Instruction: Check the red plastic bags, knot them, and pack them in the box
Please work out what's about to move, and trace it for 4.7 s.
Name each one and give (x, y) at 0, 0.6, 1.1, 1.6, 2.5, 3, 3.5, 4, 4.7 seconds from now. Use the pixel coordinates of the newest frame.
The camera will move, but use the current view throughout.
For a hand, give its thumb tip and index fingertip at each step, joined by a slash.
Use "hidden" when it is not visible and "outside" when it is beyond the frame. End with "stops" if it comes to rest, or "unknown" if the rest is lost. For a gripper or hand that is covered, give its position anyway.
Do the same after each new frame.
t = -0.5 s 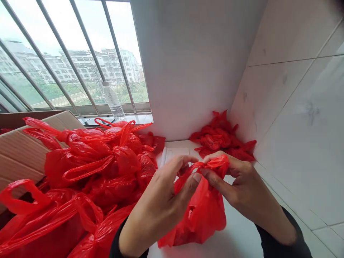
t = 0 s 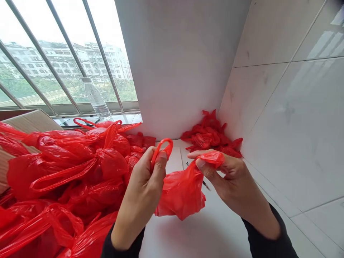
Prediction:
red plastic bag: (182, 188) (187, 195) (187, 200) (194, 234) (181, 184) (188, 200) (184, 197) (186, 196) (189, 206)
left hand: (170, 155)/(166, 168) (188, 179)/(192, 180) (191, 193)/(189, 203) (212, 203)/(197, 221) (191, 181)/(192, 178) (172, 167)/(177, 157) (176, 165)/(176, 156) (181, 170)/(182, 164) (186, 172)/(199, 160)
right hand: (197, 165)/(189, 161) (184, 182)/(177, 160) (187, 188)/(178, 168) (206, 197)/(201, 192) (191, 162)/(181, 157) (187, 166)/(180, 173) (186, 163)/(183, 175) (186, 166)/(182, 168) (196, 154)/(190, 159)

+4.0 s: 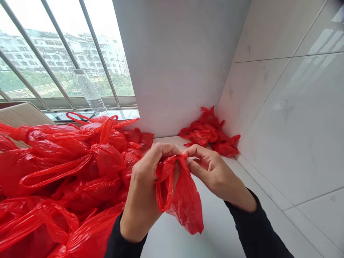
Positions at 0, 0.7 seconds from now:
red plastic bag: (183, 192) (186, 202)
left hand: (178, 165)/(179, 159) (184, 168)/(197, 156)
right hand: (184, 161)/(180, 164) (194, 149)/(188, 155)

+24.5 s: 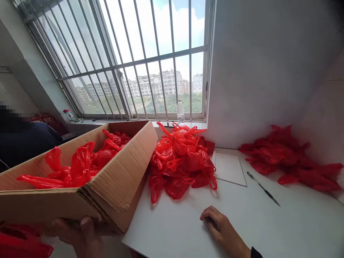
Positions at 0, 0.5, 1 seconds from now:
right hand: (209, 222)/(202, 224) (211, 218)/(202, 214) (267, 184)/(268, 183)

